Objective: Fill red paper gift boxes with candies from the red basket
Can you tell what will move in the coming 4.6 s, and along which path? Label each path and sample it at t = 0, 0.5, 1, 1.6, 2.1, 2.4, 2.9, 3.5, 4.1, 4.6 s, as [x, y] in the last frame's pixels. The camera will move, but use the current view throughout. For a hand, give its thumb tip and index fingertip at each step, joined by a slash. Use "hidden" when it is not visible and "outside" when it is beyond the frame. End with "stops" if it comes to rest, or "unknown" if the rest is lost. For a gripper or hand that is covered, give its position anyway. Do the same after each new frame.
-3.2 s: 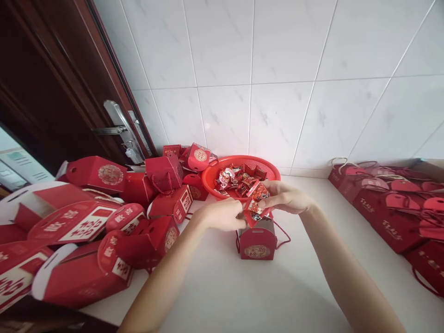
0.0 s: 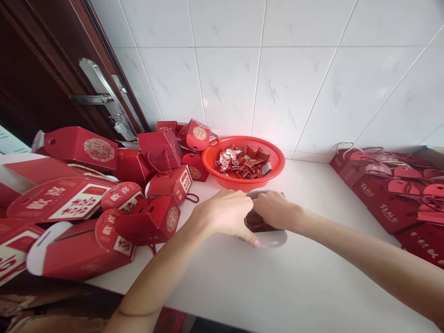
left hand: [259, 249]/[242, 224] [260, 245]/[245, 223] [260, 241]/[240, 223] [258, 240]/[244, 222] [258, 244]/[243, 226] [259, 243]/[243, 229] [260, 243]/[251, 226] [264, 229]/[257, 220] [259, 223]/[261, 196] [254, 222]/[256, 215]
right hand: [261, 214]/[256, 216] [263, 221]/[259, 227] [255, 212]/[255, 215] [255, 206]/[253, 211] [264, 221]/[264, 226] [267, 229]/[269, 239] [278, 203]/[270, 202] [274, 221]/[268, 225] [277, 234]/[270, 229] [286, 213]/[280, 207]

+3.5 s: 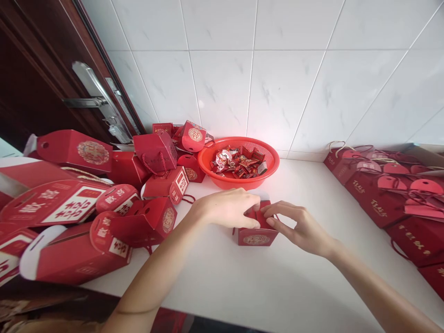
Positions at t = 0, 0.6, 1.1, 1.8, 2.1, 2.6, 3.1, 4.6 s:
red gift box with red cord handles: [256, 228] [257, 225] [258, 226] [261, 228] [268, 230] [273, 232] [278, 232] [294, 226]
left hand: [259, 226]/[252, 218] [254, 221]/[256, 195] [249, 221]/[251, 214] [256, 223]/[253, 212] [263, 223]/[263, 211] [297, 209]/[293, 188] [309, 206]/[305, 180] [298, 230]/[282, 205]
right hand: [268, 218]/[263, 223] [271, 231]/[265, 226] [280, 210]/[275, 206] [306, 212]/[298, 207] [274, 223]/[265, 212] [274, 210]/[274, 212] [279, 198]/[274, 198] [298, 202]/[295, 201]

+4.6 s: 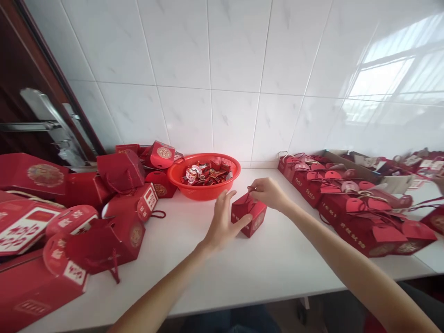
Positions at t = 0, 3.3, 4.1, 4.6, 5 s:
red gift box with beige rope handle: [111, 242] [111, 242] [111, 242] [155, 236] [185, 232]
left hand: [250, 214]/[240, 200] [217, 224]/[219, 224] [112, 208]/[114, 207] unknown
right hand: [251, 195]/[248, 195] [324, 148]/[326, 148] outside outside/[200, 325] [213, 230]/[208, 235]

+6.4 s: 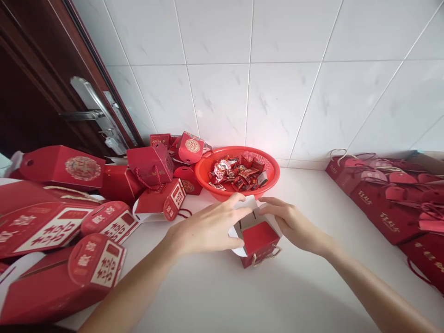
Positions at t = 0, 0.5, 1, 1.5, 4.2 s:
red gift box with beige rope handle: [257, 237] [250, 241] [250, 244] [255, 244] [242, 231]
left hand: [243, 241]/[253, 223] [252, 228]/[249, 217] [268, 252]/[244, 231] [269, 271]/[249, 222] [242, 168]/[244, 168]
right hand: [274, 212]/[256, 220] [267, 242]/[267, 251] [267, 251]/[253, 259] [272, 261]/[258, 215] unknown

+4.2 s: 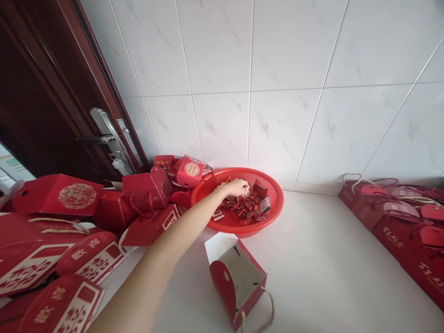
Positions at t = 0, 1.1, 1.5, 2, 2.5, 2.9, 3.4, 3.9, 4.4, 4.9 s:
left hand: [245, 192]/[247, 192] [249, 207]/[258, 201] [247, 208]/[247, 208] [241, 196]/[245, 199] [240, 194]/[251, 190] [242, 200]/[247, 196] [258, 217]/[261, 207] unknown

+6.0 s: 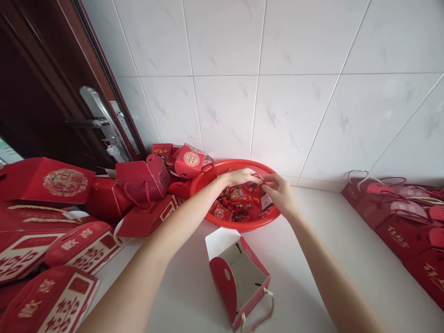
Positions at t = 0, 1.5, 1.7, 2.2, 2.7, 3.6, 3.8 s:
left hand: [266, 187]/[261, 186] [233, 221]/[242, 215] [229, 216]/[235, 213] [237, 201]/[241, 194] [239, 200]/[239, 193] [229, 224]/[229, 215] [243, 210]/[238, 206]
right hand: [263, 186]/[263, 180] [266, 184]/[274, 183] [266, 183]/[274, 182] [264, 183]/[272, 182] [263, 181]/[264, 181] [261, 182]/[260, 183] [262, 183]/[260, 182]

